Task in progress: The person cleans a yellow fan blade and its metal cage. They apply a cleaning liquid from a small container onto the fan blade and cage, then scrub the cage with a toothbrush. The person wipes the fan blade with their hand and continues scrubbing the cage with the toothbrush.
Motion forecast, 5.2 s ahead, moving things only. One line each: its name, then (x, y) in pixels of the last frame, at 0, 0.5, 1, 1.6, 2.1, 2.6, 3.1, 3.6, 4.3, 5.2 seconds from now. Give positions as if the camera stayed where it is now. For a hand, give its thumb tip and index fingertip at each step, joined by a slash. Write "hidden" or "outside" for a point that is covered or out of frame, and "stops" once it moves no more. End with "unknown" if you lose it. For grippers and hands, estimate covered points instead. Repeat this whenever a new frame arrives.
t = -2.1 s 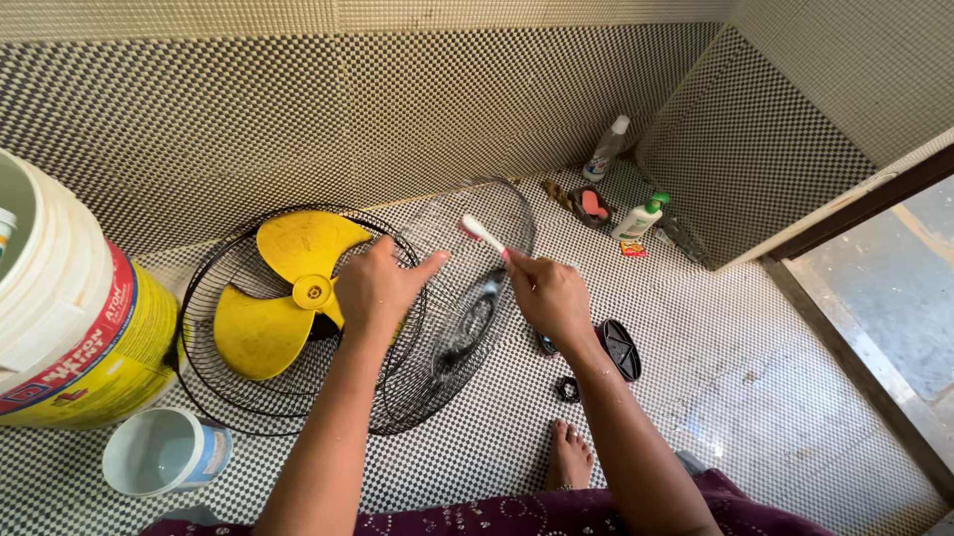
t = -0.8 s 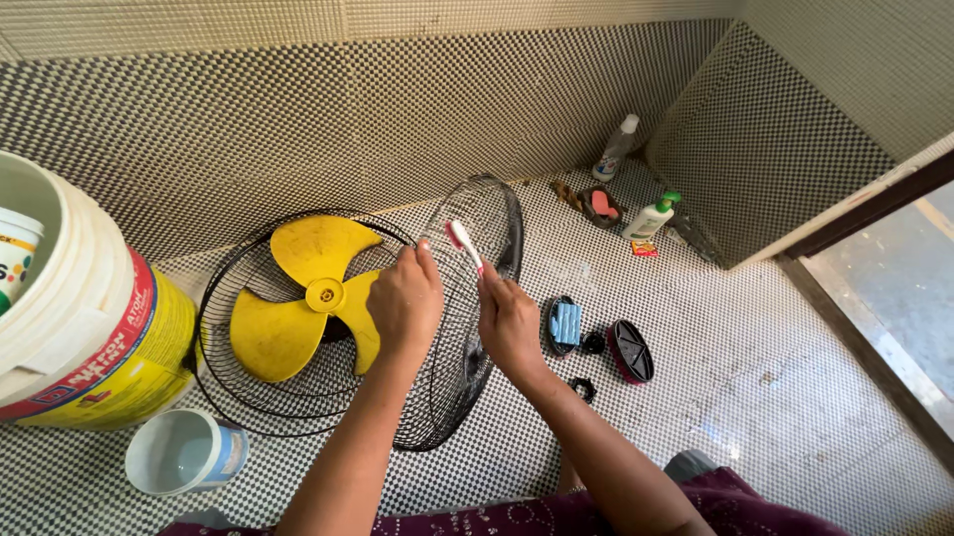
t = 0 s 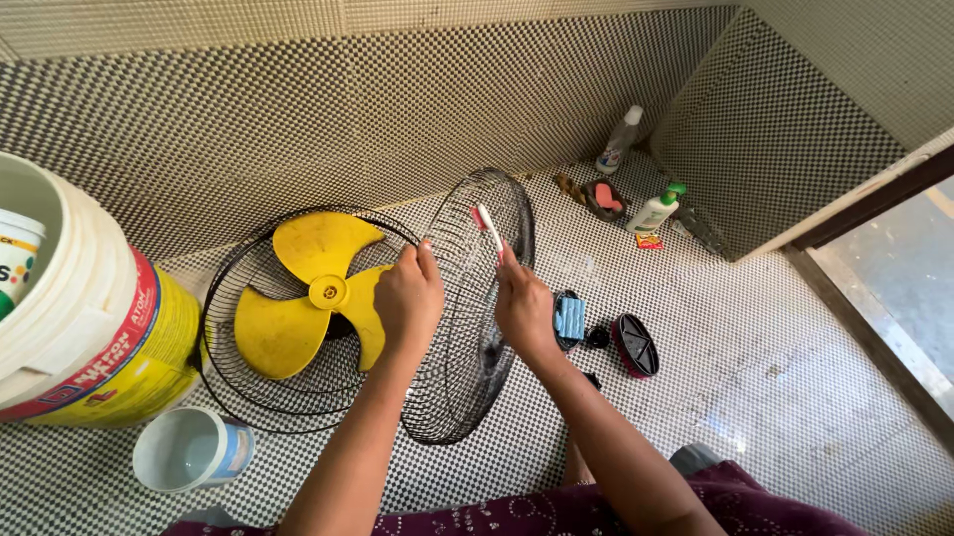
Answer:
black wire fan grille with round centre cap: (468, 305) (452, 296) (432, 290) (424, 289) (458, 291) (458, 295) (412, 288) (443, 287) (418, 285) (447, 282)
pink and white toothbrush: (495, 238) (514, 231) (443, 274) (429, 298) (496, 244) (501, 248) (438, 297) (478, 284) (451, 302) (484, 272)
left hand: (427, 245)/(420, 266) (409, 238)/(402, 266) (378, 237)/(378, 258) (371, 230)/(371, 253) (412, 240)/(408, 264) (428, 250)/(424, 270) (357, 231)/(356, 253) (425, 239)/(380, 256) (409, 239)/(351, 251) (438, 251)/(385, 250)
right hand: (502, 271)/(505, 243) (510, 265)/(508, 245) (451, 316)/(452, 281) (446, 339)/(443, 302) (489, 281)/(494, 256) (497, 279)/(496, 271) (446, 334)/(448, 307) (480, 323)/(482, 296) (461, 347)/(461, 310) (478, 304)/(471, 292)

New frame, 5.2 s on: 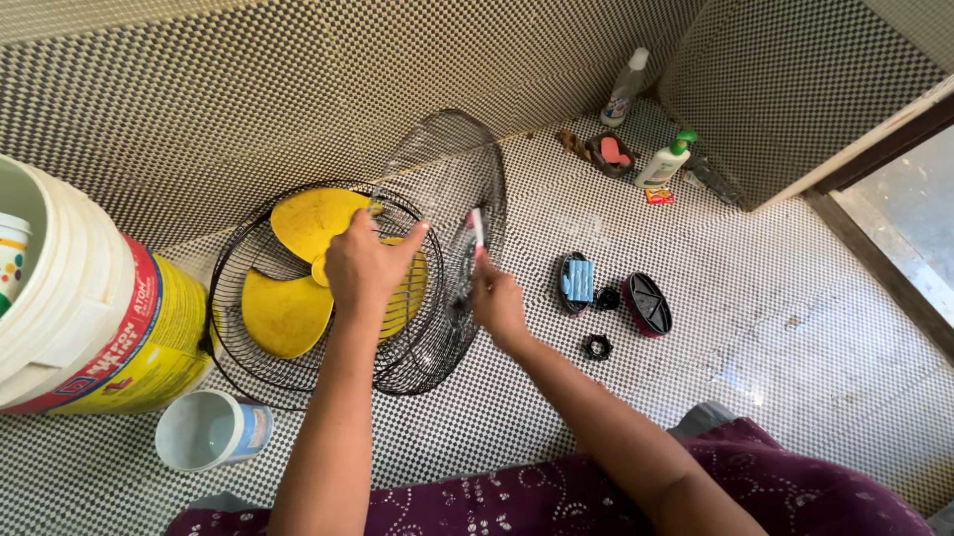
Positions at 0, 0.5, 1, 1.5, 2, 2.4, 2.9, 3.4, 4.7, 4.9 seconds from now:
black wire fan grille with round centre cap: (438, 256) (436, 260) (452, 257) (429, 255) (457, 252) (473, 254) (470, 256) (478, 260) (439, 238) (438, 237)
pink and white toothbrush: (479, 243) (466, 259) (487, 242) (452, 262) (449, 283) (471, 282) (468, 273) (490, 215) (459, 234) (451, 237)
left hand: (424, 226)/(372, 230) (426, 227)/(375, 239) (437, 225)/(392, 248) (378, 212)/(365, 240) (397, 204)/(397, 229) (422, 210)/(418, 240) (421, 212)/(423, 248) (441, 222)/(444, 252) (395, 216)/(418, 214) (394, 216)/(418, 214)
right hand: (475, 276)/(468, 265) (467, 287)/(458, 287) (474, 280)/(471, 263) (460, 291)/(455, 270) (460, 302)/(454, 322) (492, 260)/(487, 277) (476, 273)/(492, 281) (502, 232)/(507, 249) (473, 255)/(474, 236) (470, 253)/(473, 235)

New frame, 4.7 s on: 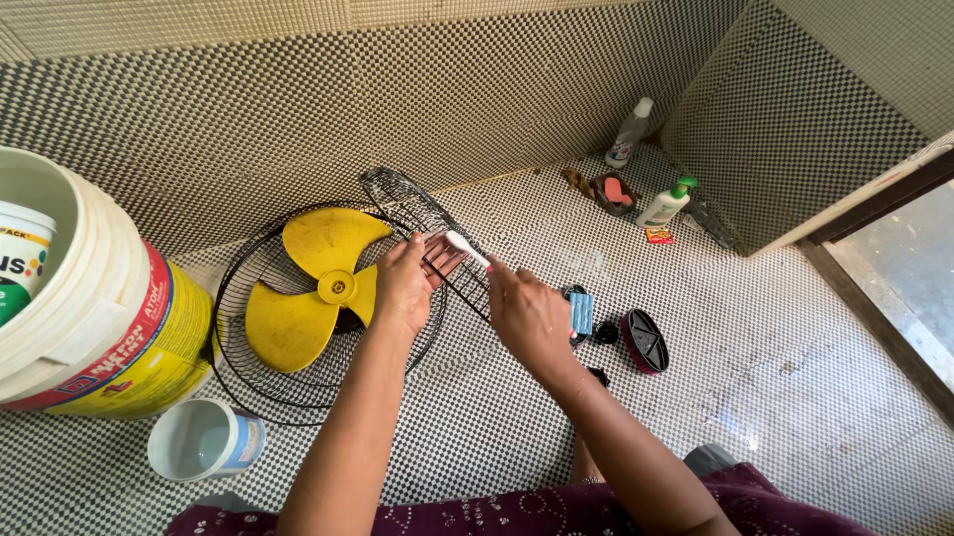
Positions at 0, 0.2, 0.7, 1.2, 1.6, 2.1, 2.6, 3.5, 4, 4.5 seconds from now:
black wire fan grille with round centre cap: (455, 258) (453, 257) (458, 257) (452, 261) (446, 262) (439, 281) (457, 292) (452, 298) stops
pink and white toothbrush: (475, 255) (468, 257) (477, 245) (453, 268) (450, 284) (486, 241) (495, 240) (466, 253) (474, 237) (532, 217)
left hand: (414, 234)/(436, 233) (414, 234)/(436, 233) (429, 239)/(450, 241) (413, 241)/(430, 243) (399, 237)/(419, 245) (397, 221)/(402, 252) (427, 220)/(407, 264) (423, 227)/(417, 266) (416, 228)/(410, 274) (405, 227)/(399, 266)
right hand: (488, 276)/(490, 258) (485, 274)/(489, 257) (490, 268)/(489, 245) (474, 287)/(470, 268) (473, 300)/(468, 282) (501, 265)/(502, 266) (507, 259)/(519, 274) (492, 268)/(498, 262) (501, 257)/(500, 242) (547, 239)/(550, 234)

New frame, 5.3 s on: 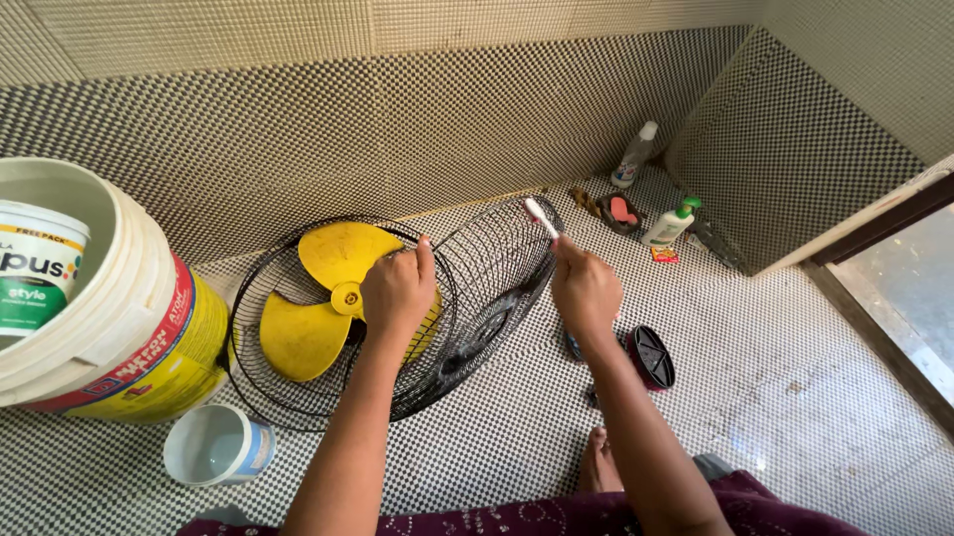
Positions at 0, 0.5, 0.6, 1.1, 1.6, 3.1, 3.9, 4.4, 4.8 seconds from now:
black wire fan grille with round centre cap: (464, 305) (458, 299) (459, 300) (455, 293) (458, 293) (437, 295) (459, 297) (452, 295) (444, 294)
pink and white toothbrush: (550, 228) (522, 227) (532, 224) (508, 217) (511, 224) (485, 246) (493, 250) (481, 250) (475, 259)
left hand: (425, 237)/(415, 278) (455, 253)/(419, 239) (473, 267)/(441, 219) (464, 262)/(447, 207) (452, 245)/(420, 219) (421, 238)/(384, 219) (454, 244)/(427, 227) (419, 232)/(411, 225) (405, 227)/(398, 221)
right hand: (555, 245)/(554, 243) (535, 255)/(538, 239) (539, 252)/(540, 240) (521, 271)/(523, 252) (519, 272)/(520, 256) (500, 285)/(499, 276) (507, 283)/(506, 257) (498, 287)/(496, 259) (495, 293)/(493, 266)

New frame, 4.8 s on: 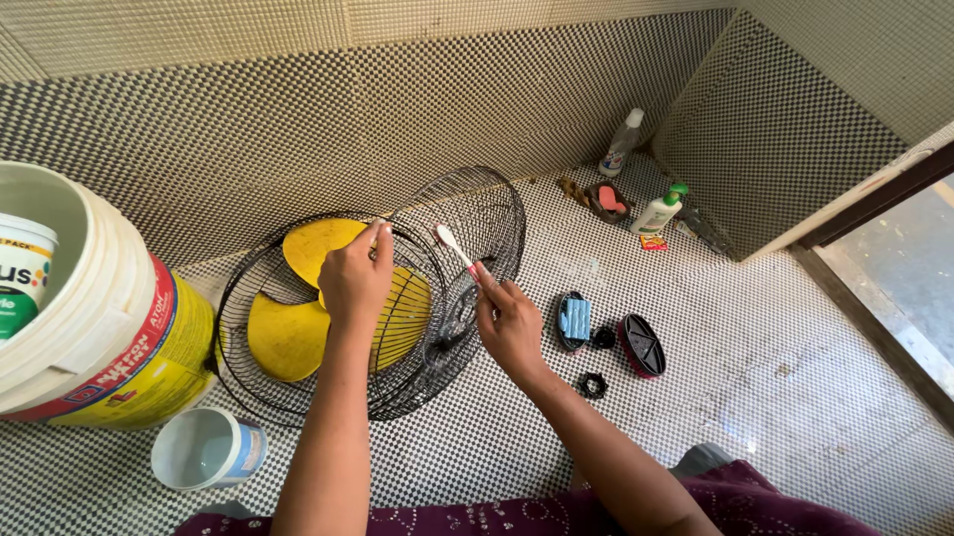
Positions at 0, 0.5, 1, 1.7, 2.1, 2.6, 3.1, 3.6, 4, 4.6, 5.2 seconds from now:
pink and white toothbrush: (464, 258) (459, 256) (464, 253) (447, 266) (450, 255) (449, 264) (439, 306) (476, 248) (486, 250) (465, 275) (481, 321)
left hand: (391, 227)/(384, 221) (402, 227)/(397, 221) (411, 229)/(406, 223) (393, 228)/(389, 230) (414, 232)/(414, 242) (413, 234)/(405, 236) (379, 228)/(351, 239) (431, 264)/(365, 210) (420, 238)/(376, 208) (416, 233)/(396, 213) (407, 232)/(395, 215)
right hand: (484, 291)/(481, 264) (481, 293)/(476, 265) (482, 293)/(479, 266) (469, 303)/(464, 272) (471, 295)/(466, 262) (469, 302)/(465, 268) (461, 339)/(455, 312) (493, 278)/(491, 264) (495, 281)/(494, 283) (474, 298)/(480, 303) (487, 336)/(494, 339)

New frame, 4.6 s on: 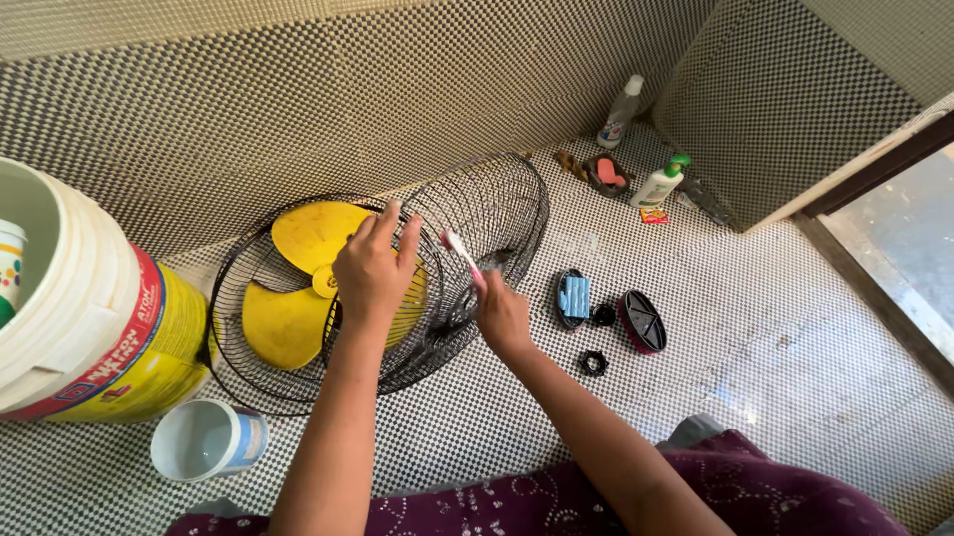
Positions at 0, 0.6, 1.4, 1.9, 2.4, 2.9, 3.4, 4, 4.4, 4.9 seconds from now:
black wire fan grille with round centre cap: (443, 272) (438, 274) (453, 272) (450, 271) (432, 270) (439, 270) (463, 273) (469, 279) (467, 283) (486, 285)
pink and white toothbrush: (470, 262) (487, 308) (551, 499) (586, 489) (533, 218) (498, 243) (510, 252) (531, 256) (535, 265) (496, 274)
left hand: (415, 221)/(394, 201) (406, 220)/(392, 203) (434, 211)/(418, 194) (425, 211)/(412, 193) (384, 212)/(371, 198) (382, 218)/(373, 202) (396, 223)/(392, 209) (401, 227)/(399, 214) (407, 229)/(404, 217) (442, 228)/(436, 214)
right hand: (478, 285)/(486, 289) (494, 323)/(501, 326) (557, 424)/(558, 434) (557, 410)/(558, 419) (544, 246)/(539, 255) (504, 264)/(502, 267) (516, 278)/(519, 288) (531, 281)/(532, 297) (534, 285)/(532, 298) (510, 294)/(512, 306)

